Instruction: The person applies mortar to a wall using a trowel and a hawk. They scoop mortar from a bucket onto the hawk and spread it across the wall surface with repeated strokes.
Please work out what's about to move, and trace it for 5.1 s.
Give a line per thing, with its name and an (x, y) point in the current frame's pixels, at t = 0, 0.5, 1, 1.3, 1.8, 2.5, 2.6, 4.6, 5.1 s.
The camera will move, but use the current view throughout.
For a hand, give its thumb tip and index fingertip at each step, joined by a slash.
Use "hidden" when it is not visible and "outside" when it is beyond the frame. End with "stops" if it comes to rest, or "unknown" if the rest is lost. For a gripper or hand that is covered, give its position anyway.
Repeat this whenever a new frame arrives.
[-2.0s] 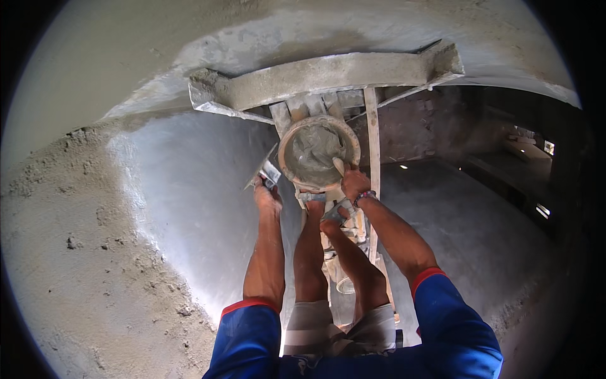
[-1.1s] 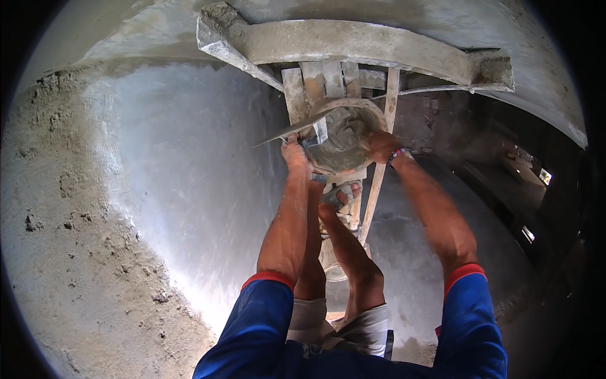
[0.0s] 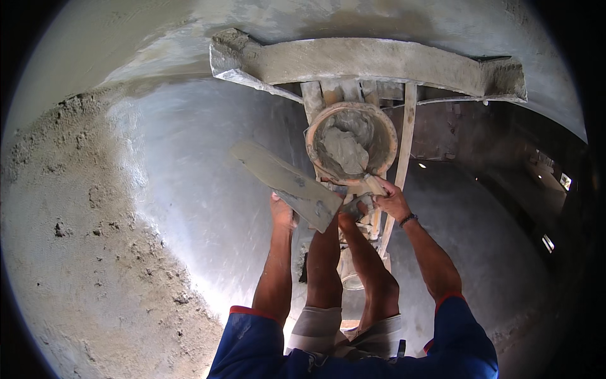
long rectangular steel plastering trowel: (287, 185) (316, 175) (336, 173) (339, 169) (324, 203) (328, 264) (327, 264) hidden hidden
small pointed trowel with wooden handle: (356, 165) (370, 173) (350, 210) (353, 217) (386, 203) (361, 178) (361, 180) (333, 261) (333, 261)
left hand: (285, 186)/(286, 179) (297, 172)/(313, 166) (321, 173)/(333, 164) (324, 174)/(334, 166) (312, 199)/(326, 193) (319, 238)/(340, 235) (318, 239)/(339, 235) unknown
right hand: (376, 197)/(372, 177) (390, 216)/(389, 192) (366, 261)/(368, 236) (365, 276)/(366, 254) (389, 281)/(404, 254) (381, 200)/(374, 180) (382, 200)/(376, 180) (408, 227)/(406, 201) unknown

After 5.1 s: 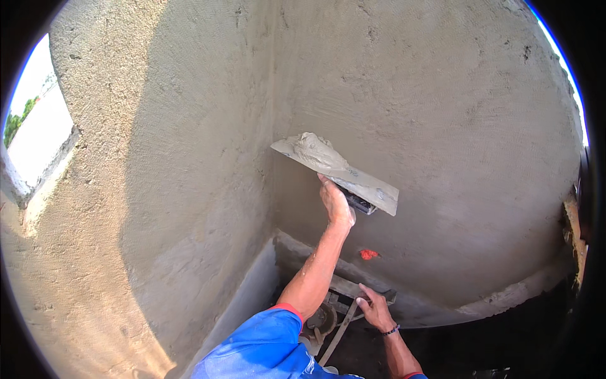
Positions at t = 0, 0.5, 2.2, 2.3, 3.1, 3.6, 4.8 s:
long rectangular steel plastering trowel: (337, 173) (339, 140) (431, 27) (430, 26) (336, 70) (339, 4) (338, 147)
left hand: (312, 171)/(329, 164) (327, 133)/(340, 143) (209, 268)/(214, 267) (214, 269)/(219, 269) (279, 272)/(284, 271) (281, 281)/(283, 281) (285, 294)/(286, 293)
right hand: (362, 296)/(363, 282) (355, 171)/(352, 155) (444, 46)/(460, 45) (447, 47)/(463, 49) (335, 95)/(351, 87) (343, 3)/(363, 5) (336, 170)/(348, 162)

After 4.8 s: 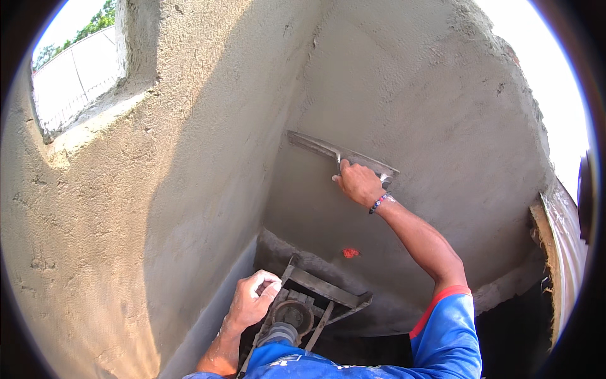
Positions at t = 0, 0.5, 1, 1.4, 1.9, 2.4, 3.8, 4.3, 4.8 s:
long rectangular steel plastering trowel: (343, 157) (393, 39) (485, 37) (341, 3) (445, 54) (319, 33) (325, 31) (438, 98) outside
left hand: (278, 285)/(278, 284) (282, 279)/(280, 278) (263, 288)/(261, 286) (284, 287)/(281, 284) (256, 286)/(254, 284) (273, 292)/(269, 289) (273, 282)/(258, 274) (235, 296)/(229, 288) (266, 298)/(259, 290)
right hand: (337, 179)/(349, 173) (379, 49)/(398, 54) (462, 30)/(469, 49) outside/(327, 9) (436, 42)/(428, 53) (296, 31)/(296, 44) (297, 30)/(303, 38) (424, 97)/(418, 107) outside

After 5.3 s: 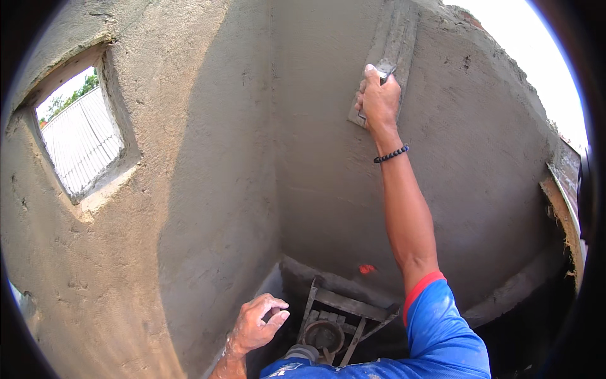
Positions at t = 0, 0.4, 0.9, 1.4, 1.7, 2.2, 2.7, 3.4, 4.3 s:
long rectangular steel plastering trowel: (386, 62) (434, 126) (312, 98) (430, 166) (433, 78) (371, 29) (351, 199) (370, 31) (340, 251)
left hand: (286, 313)/(284, 307) (267, 319)/(264, 315) (312, 320)/(309, 313) (310, 323)/(309, 317) (315, 316)/(313, 311) (314, 318)/(312, 313) (327, 320)/(324, 314) (311, 322)/(308, 317) (291, 338)/(289, 337)
right hand: (367, 67)/(366, 79) (409, 134)/(406, 144) (288, 110)/(298, 116) (419, 183)/(418, 188) (427, 106)/(443, 111) (361, 11)/(370, 5) (356, 206)/(355, 199) (355, 8)/(370, 5) (351, 252)/(358, 247)

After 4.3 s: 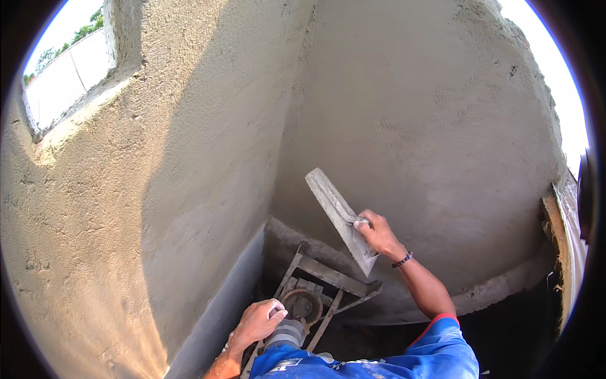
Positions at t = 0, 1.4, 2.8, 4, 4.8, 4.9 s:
long rectangular steel plastering trowel: (343, 221) (364, 230) (362, 159) (308, 108) (310, 128) (299, 112)
left hand: (284, 313)/(281, 311) (298, 317)/(294, 314) (321, 311)/(316, 306) (285, 314)/(279, 313) (267, 309)/(261, 310) (271, 306)/(265, 306)
right hand: (356, 224)/(362, 219) (366, 230)/(372, 223) (364, 167)/(370, 165) (291, 116)/(308, 117) (282, 147)/(292, 150) (275, 125)/(288, 128)

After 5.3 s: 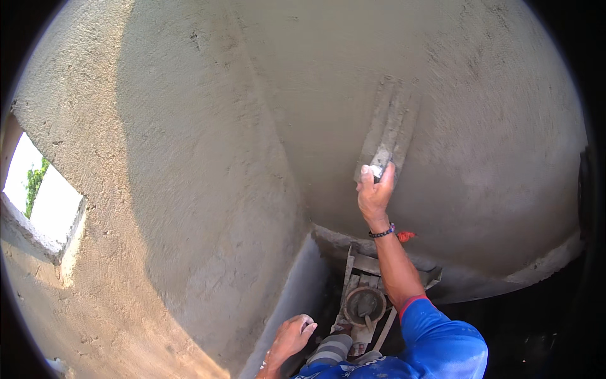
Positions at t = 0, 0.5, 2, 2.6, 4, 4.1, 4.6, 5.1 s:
long rectangular steel plastering trowel: (388, 135) (286, 109) (303, 161) (295, 130) (485, 104) (478, 88) (368, 84) (403, 179)
left hand: (315, 324)/(310, 323) (320, 329)/(315, 328) (318, 328)/(314, 327) (323, 327)/(317, 327) (342, 324)/(336, 321) (342, 323)/(336, 320) (368, 329)/(362, 325) (340, 337)/(335, 333)
right hand: (364, 166)/(372, 167) (267, 144)/(281, 142) (289, 177)/(301, 176) (276, 155)/(291, 156) (494, 139)/(498, 140) (489, 128)/(496, 127) (375, 84)/(382, 68) (424, 187)/(433, 174)

